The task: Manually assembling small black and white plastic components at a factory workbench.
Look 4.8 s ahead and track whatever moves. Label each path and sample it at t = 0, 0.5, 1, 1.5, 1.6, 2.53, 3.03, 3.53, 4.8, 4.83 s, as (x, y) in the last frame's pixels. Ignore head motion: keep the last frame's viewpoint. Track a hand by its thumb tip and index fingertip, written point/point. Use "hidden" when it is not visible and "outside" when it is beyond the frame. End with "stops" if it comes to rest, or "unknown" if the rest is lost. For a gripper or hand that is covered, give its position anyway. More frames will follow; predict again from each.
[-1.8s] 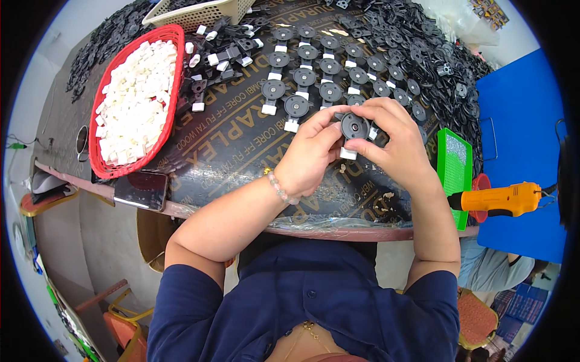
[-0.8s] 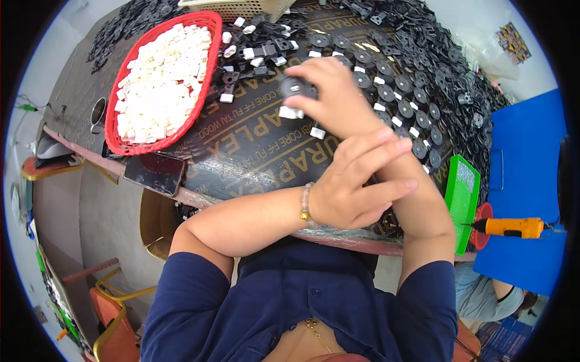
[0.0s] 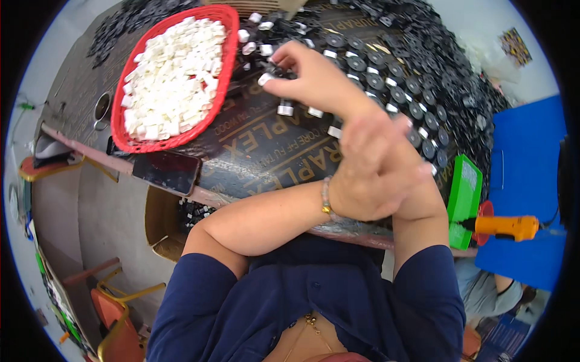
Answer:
black bracket with white tip: (275, 72) (399, 155) (389, 164) (387, 170) (388, 171) (382, 165) (386, 165) (391, 150) (386, 140) (387, 141)
black plastic disc: hidden hidden hidden hidden hidden hidden (474, 107) (431, 133) (424, 152) (427, 149)
left hand: (399, 183)/(418, 161) (396, 161)/(395, 136) (385, 163)/(391, 146) (389, 175)/(391, 154) (389, 175)/(390, 155) (383, 154)/(386, 149) (385, 152)/(390, 149) (381, 137)/(388, 130) (372, 123)/(381, 117) (374, 124)/(383, 119)
right hand: (271, 89)/(278, 62) (428, 197)/(432, 183) (425, 196)/(429, 191) (401, 170)/(400, 166) (400, 164)/(399, 160) (445, 113)/(448, 102) (475, 105)/(479, 109) (432, 133)/(434, 122) (409, 166)/(419, 142) (416, 158)/(428, 132)

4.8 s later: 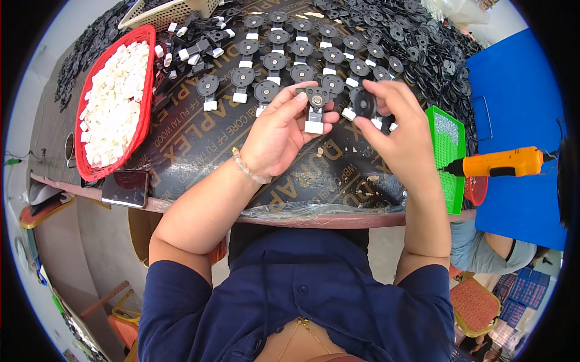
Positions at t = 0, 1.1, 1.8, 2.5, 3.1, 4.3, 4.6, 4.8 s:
black bracket with white tip: (315, 108) (234, 135) stops
black plastic disc: (364, 104) (231, 118) stops
black bracket with white tip: hidden hidden (218, 31) (324, 126) (327, 132) (332, 143) stops
left hand: (301, 93)/(316, 85) (342, 200)/(365, 192) (322, 148)/(318, 107) (335, 134)/(331, 104) (328, 136)/(333, 108) (333, 147)/(340, 120) stops
right hand: (361, 120)/(368, 85) (241, 133)/(229, 106) (212, 40)/(209, 24) (415, 165)/(416, 162) (411, 170)/(414, 169) (396, 159)/(397, 158) (396, 158)/(397, 160) (400, 156)/(401, 156)

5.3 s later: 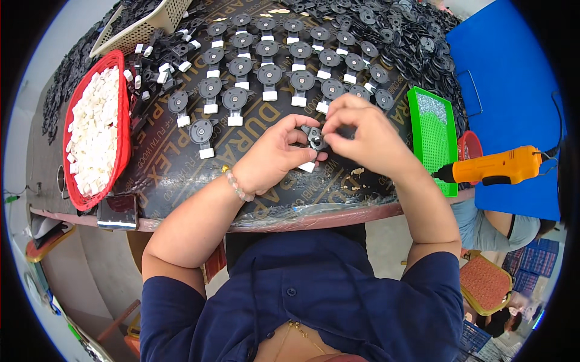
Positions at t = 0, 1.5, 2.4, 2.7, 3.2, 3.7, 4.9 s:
black bracket with white tip: (312, 146) (299, 128) (301, 139) (304, 119) (275, 12) hidden hidden
black plastic disc: hidden (347, 93) (307, 117) (309, 95) (278, 1) hidden (262, 9)
black bracket with white tip: hidden hidden hidden hidden hidden (201, 23) (305, 139)
left hand: (316, 153)/(319, 126) (288, 115)/(301, 106) (285, 113)/(297, 101) (284, 112)/(294, 96) (306, 123)/(319, 115) (289, 113)/(297, 105) (302, 131)/(310, 116)
right hand: (334, 139)/(333, 132) (358, 94)/(362, 95) (304, 135)/(305, 98) (304, 112)/(298, 74) (268, 10)/outside (205, 28)/(196, 17) (376, 142)/(378, 141)

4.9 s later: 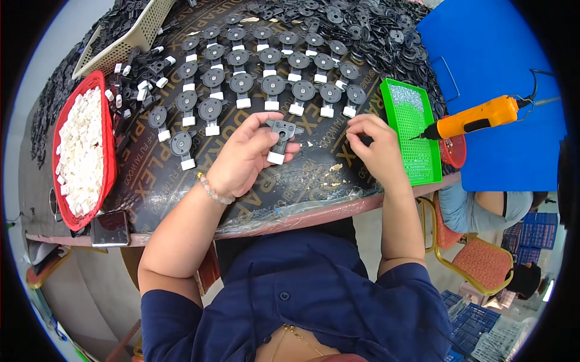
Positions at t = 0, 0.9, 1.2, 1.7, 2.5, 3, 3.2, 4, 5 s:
black bracket with white tip: (280, 140) (282, 149) (278, 148) (276, 133) (267, 120) (254, 109) (260, 119) (267, 89) hidden
black plastic disc: hidden hidden hidden (361, 26) (288, 107) (269, 107) (274, 109) (269, 67) hidden
left hand: (276, 132)/(283, 117) (287, 142)/(287, 128) (283, 138)/(285, 127) (264, 121)/(276, 110) (253, 112)/(262, 100) (235, 102)/(243, 90) (247, 106)/(254, 94) (247, 109)/(255, 93) (248, 113)/(259, 106)
right hand: (352, 136)/(354, 134) (355, 91)/(352, 83) (373, 49)/(378, 42) (368, 27)/(365, 28) (279, 119)/(291, 91) (278, 123)/(278, 95) (275, 128)/(275, 94) (269, 82)/(267, 46) (181, 25)/(178, 11)

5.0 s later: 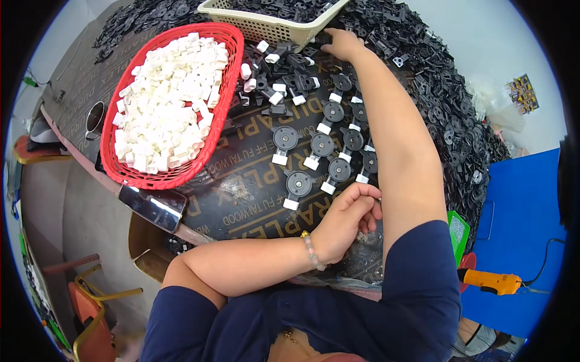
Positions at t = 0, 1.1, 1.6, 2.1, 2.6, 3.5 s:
black bracket with white tip: (322, 39) (375, 273) (382, 244) stops
black plastic disc: (353, 139) (353, 139) (353, 139) (351, 158) (360, 153) (352, 139)
left hand: (370, 198)/(380, 197) (340, 155)/(344, 132) (332, 141)/(341, 118) (322, 134)/(326, 105) (355, 146)/(354, 129) (318, 120)/(312, 101)
right hand: (325, 45)/(329, 29) (375, 277)/(383, 258) (369, 181)/(364, 163) (356, 156)/(347, 145) (361, 163)/(370, 137) (352, 146)/(354, 122)

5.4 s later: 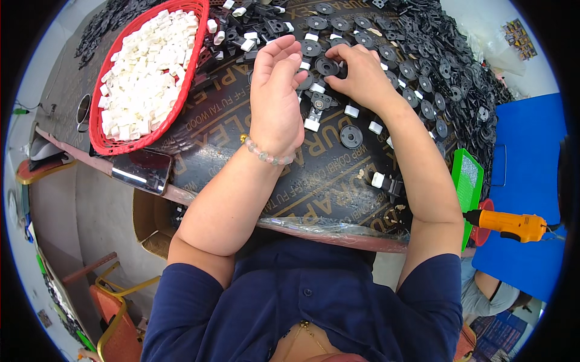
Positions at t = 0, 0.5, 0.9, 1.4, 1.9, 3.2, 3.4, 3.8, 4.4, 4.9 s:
black plastic disc: (327, 66) (353, 59) (398, 105) (368, 124) (364, 127) (333, 71) stops
black bracket with white tip: (320, 82) (343, 79) (362, 126) (357, 140) (356, 142) (330, 86) stops
black plastic disc: (351, 137) (351, 137) (351, 137) (351, 137) (351, 137) (351, 137) (352, 136) (349, 140) (351, 134) (348, 150)
left hand: (293, 53)/(291, 38) (315, 62)/(311, 45) (358, 109)/(365, 98) (355, 111)/(366, 107) (355, 112)/(368, 109) (252, 49)/(257, 29) (256, 47)/(261, 27) (256, 48)/(257, 27) (256, 48)/(260, 28) (259, 50)/(263, 29)
right hand: (331, 79)/(331, 57) (359, 77)/(358, 47) (393, 127)/(400, 92) (370, 147)/(380, 111) (366, 147)/(379, 116) (348, 127)/(354, 113) (343, 132)/(350, 118) (321, 101)/(327, 93) (350, 140)/(368, 133) (352, 165)/(358, 138)

